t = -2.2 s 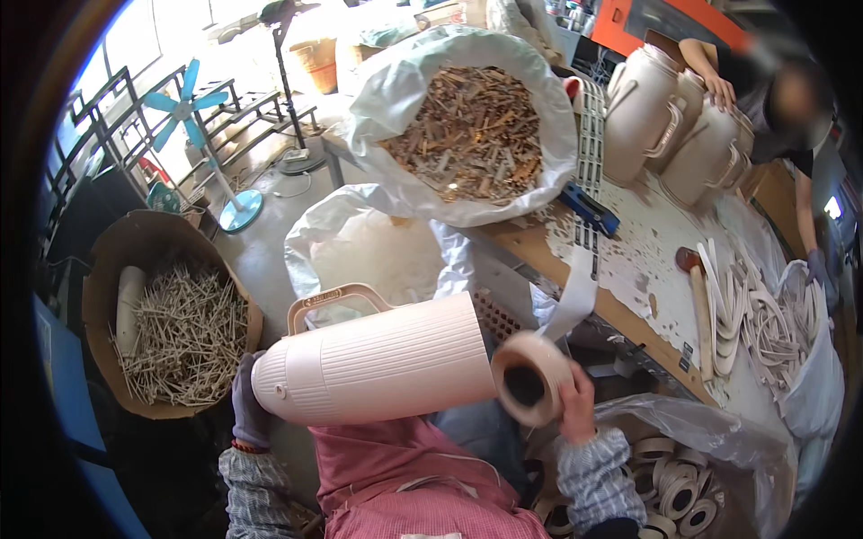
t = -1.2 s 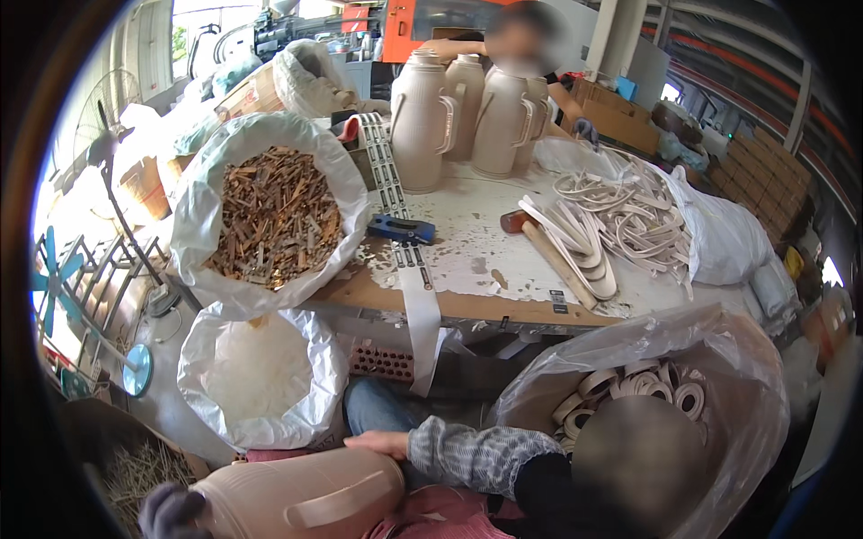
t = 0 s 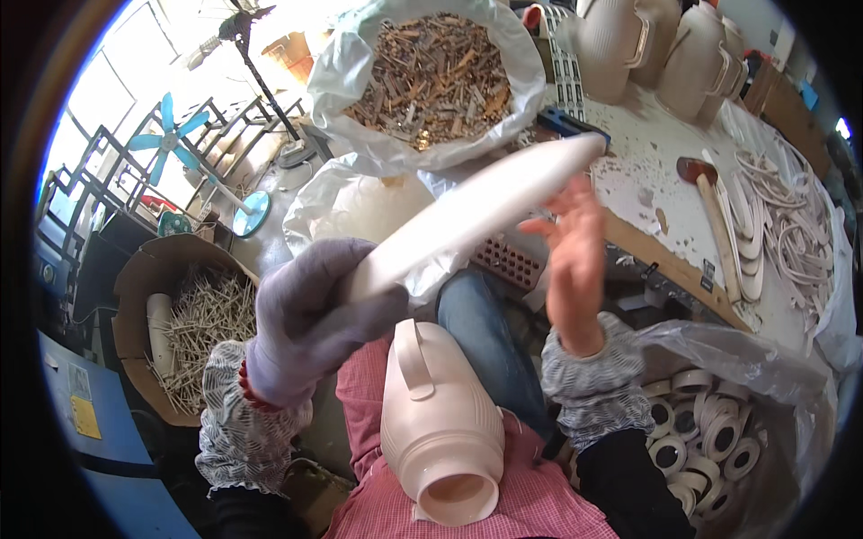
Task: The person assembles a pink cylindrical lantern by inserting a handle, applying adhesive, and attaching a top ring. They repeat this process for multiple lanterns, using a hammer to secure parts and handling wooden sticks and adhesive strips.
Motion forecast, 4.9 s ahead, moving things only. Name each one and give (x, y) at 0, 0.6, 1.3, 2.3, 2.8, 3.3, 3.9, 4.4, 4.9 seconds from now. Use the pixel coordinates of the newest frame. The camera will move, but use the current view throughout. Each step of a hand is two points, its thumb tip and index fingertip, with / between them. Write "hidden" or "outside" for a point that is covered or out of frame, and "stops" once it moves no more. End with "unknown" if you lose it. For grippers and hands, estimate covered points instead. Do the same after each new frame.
pink thermos shell: (440, 420) (428, 417) (340, 403) (686, 63) hidden hidden hidden (668, 60) (668, 60)
pink thermos shell: hidden hidden hidden hidden hidden outside outside (384, 304) (378, 348)
pink U-shaped handle: (472, 213) (404, 273) (259, 361) hidden hidden hidden hidden hidden hidden
left hand: (403, 313)/(397, 261) (376, 389)/(368, 386) (292, 370)/(312, 356) (372, 355)/(379, 338) (307, 416)/(306, 410) (411, 536)/(404, 535) outside (373, 466)/(378, 457) (327, 305)/(307, 271)
right hand: (578, 254)/(560, 166) (460, 342)/(438, 333) (395, 337)/(388, 285) (684, 109)/(697, 89) (625, 177)/(623, 167) (575, 154)/(572, 145) (453, 237)/(449, 233) (424, 240)/(383, 253) (411, 341)/(412, 287)

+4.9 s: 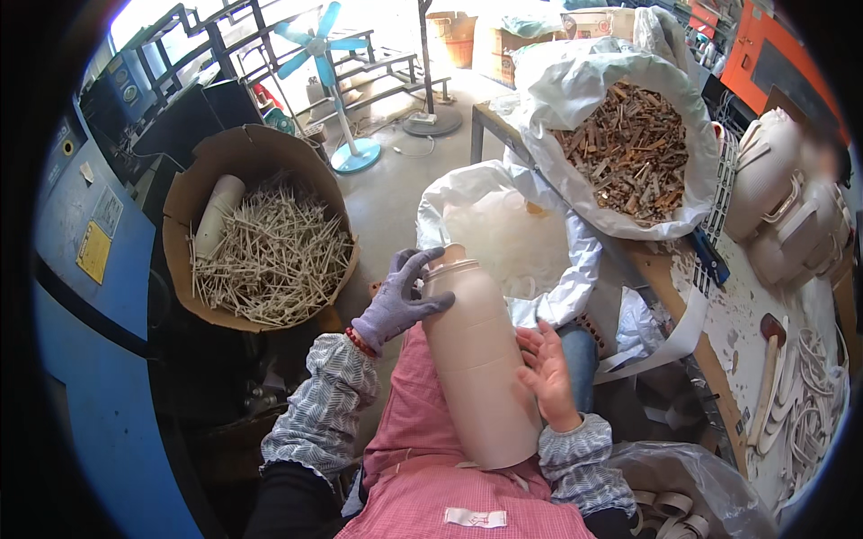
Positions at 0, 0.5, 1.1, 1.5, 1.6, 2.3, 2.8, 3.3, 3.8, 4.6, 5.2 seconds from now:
pink thermos shell: (479, 361) (481, 353) (477, 351) (485, 354) (470, 352) (348, 329) (209, 217) (539, 298) (535, 301) (539, 308) (535, 316)
small dark label sticker: hidden (477, 342) (484, 338) (451, 374) hidden hidden hidden hidden hidden hidden hidden
translucent gasket ring: hidden hidden hidden hidden hidden hidden (580, 289) (666, 290) (593, 309) (627, 313) (595, 343)
left hand: (451, 298)/(441, 253) (452, 308)/(465, 287) (458, 302)/(453, 260) (444, 241)/(439, 258) (410, 245)/(408, 256) (251, 303)/(251, 307) (231, 225)/(205, 202) (592, 335)/(627, 280) (588, 349)/(620, 260) (591, 353)/(621, 280) (578, 376)/(622, 306)
right hand: (514, 369)/(534, 320) (493, 336)/(498, 340) (490, 336)/(505, 335) (524, 327)/(526, 316) (521, 330)/(518, 312) (523, 287)/(532, 287) (575, 283)/(574, 294) (664, 311)/(661, 264) (601, 328)/(593, 320) (620, 327)/(615, 294) (591, 358)/(584, 351)

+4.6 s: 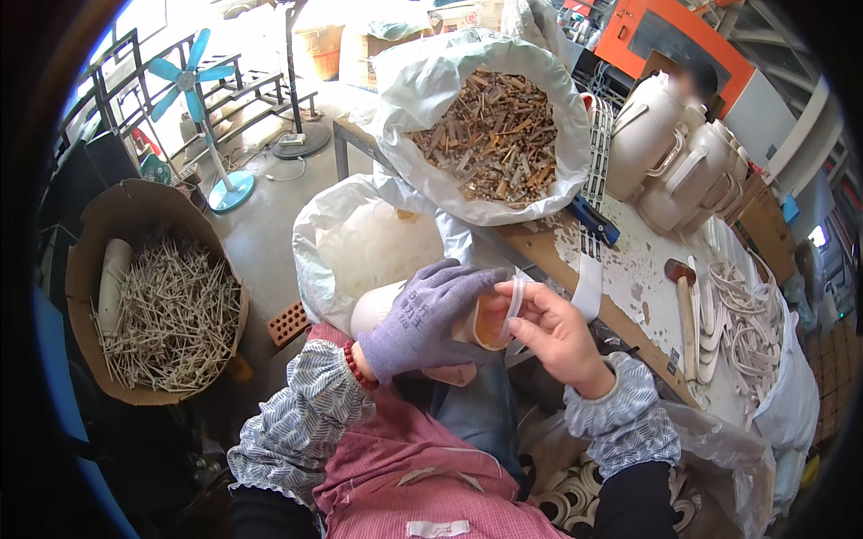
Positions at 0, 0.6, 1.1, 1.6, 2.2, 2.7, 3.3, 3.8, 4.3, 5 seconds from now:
pink thermos shell: (421, 321) (420, 330) (435, 346) (414, 350) (376, 371) (386, 407) (431, 438) (425, 433) (435, 421) (430, 435)
translucent gasket ring: (512, 305) (490, 339) hidden hidden hidden hidden hidden hidden hidden hidden
left hand: (487, 351)/(499, 274) (482, 374)/(506, 299) (459, 375)/(502, 345) (333, 239)/(323, 248) (283, 267)/(296, 264) (355, 370)/(339, 338) (399, 395)/(391, 378) (390, 396)/(389, 371) (396, 393)/(398, 369) (401, 354)/(400, 333)
right hand: (509, 320)/(496, 289) (489, 354)/(481, 349) (486, 388)/(481, 380) (586, 234)/(587, 222) (576, 254)/(574, 247) (457, 173)/(464, 168) (454, 192)/(457, 186) (495, 176)/(499, 158) (473, 158)/(470, 148) (447, 243)/(440, 237)

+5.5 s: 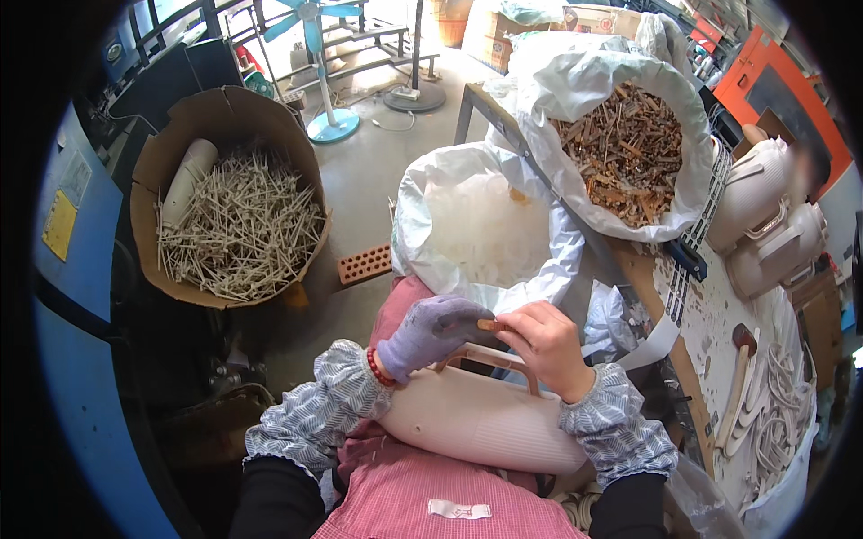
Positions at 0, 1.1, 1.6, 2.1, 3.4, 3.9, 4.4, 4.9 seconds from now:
pink thermos shell: (479, 420) (491, 398) (486, 399) (454, 384) (517, 426) (502, 379) (525, 318) (403, 285)
pink base ring: hidden hidden hidden hidden hidden outside (517, 475) (553, 367)
small gold trim strip: hidden (622, 188) (507, 344) (444, 402) hidden (531, 312) (536, 243) (350, 225)
left hand: (473, 338)/(487, 313) (466, 393)/(479, 366) (479, 360)/(486, 346) (430, 429)/(436, 386) (501, 332)/(502, 326) (451, 284)/(464, 297) (436, 245)/(447, 259) (277, 286)/(306, 284)
right hand: (503, 336)/(505, 320) (622, 200)/(619, 181) (498, 351)/(496, 340) (457, 415)/(458, 405) (577, 414)/(580, 404) outside (536, 467)/(537, 442) (572, 373)/(562, 344)

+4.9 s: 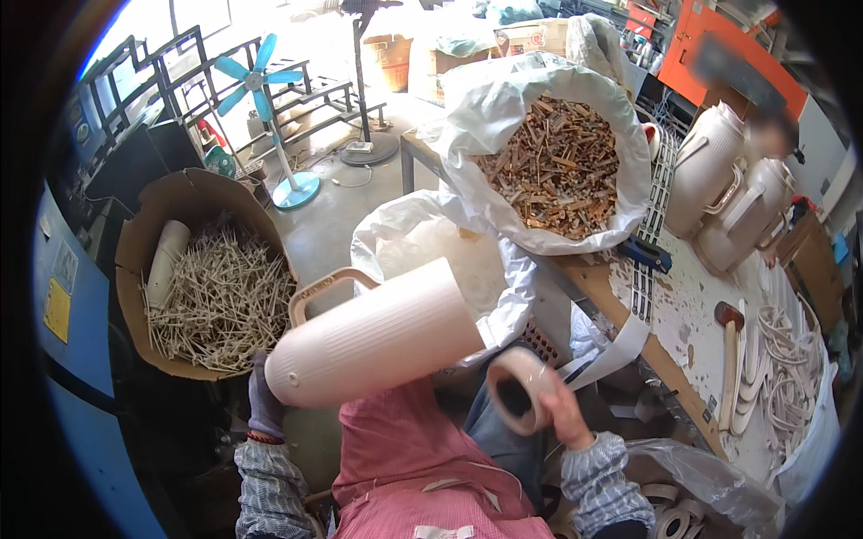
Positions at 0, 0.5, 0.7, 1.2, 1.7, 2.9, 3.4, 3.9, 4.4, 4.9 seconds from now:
pink thermos shell: (375, 337) (432, 369) (436, 360) (409, 393) (454, 378) (447, 446) (447, 446) (456, 470) (453, 466) (514, 317)
pink base ring: (520, 391) (539, 350) (556, 356) (509, 422) hidden hidden hidden hidden hidden hidden
pink U-shaped handle: hidden hidden hidden hidden (745, 380) (549, 265) (444, 305) (467, 349) (453, 332) (370, 407)
small gold trim strip: (314, 288) (387, 313) hidden hidden hidden hidden hidden hidden hidden hidden
left hand: (258, 353)/(283, 349) (324, 361)/(338, 361) (302, 356)/(308, 335) (359, 451)/(373, 417) (426, 324)/(435, 298) (454, 309)/(464, 310) (388, 412)/(383, 391) (433, 430)/(432, 433) (412, 415)/(420, 411) (394, 325)/(402, 302)
right hand: (540, 394)/(527, 368) (528, 394)/(541, 358) (558, 331)/(547, 324) (501, 367)/(483, 373) (729, 428)/(737, 409) (542, 336)/(573, 289) (483, 400)/(460, 387) (517, 425)/(504, 410) (529, 408)/(499, 397) (596, 273)/(580, 264)

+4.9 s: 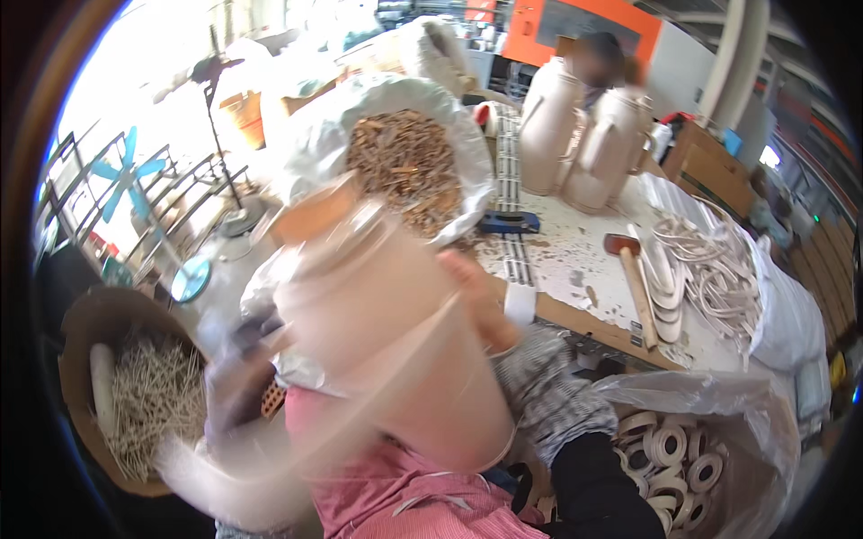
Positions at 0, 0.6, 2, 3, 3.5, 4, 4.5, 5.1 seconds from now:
pink thermos shell: (391, 330) (614, 165) hidden (600, 160) stops
pink thermos shell: hidden hidden outside (229, 520) (361, 427) stops
small dark label sticker: hidden hidden hidden hidden (381, 328) (348, 414) (348, 406) (354, 401)
left hand: (287, 372)/(285, 350) (349, 410)/(358, 402) outside outside (285, 343)/(289, 345) (324, 388)/(307, 347) (337, 416)/(312, 354) (332, 397)/(315, 349)
right hand: (454, 263)/(437, 261) (628, 186)/(648, 162) (509, 240)/(508, 235) (307, 439)/(272, 352) (388, 365)/(389, 340) (359, 402)/(364, 403) (359, 397)/(364, 398) (347, 404)/(359, 355)

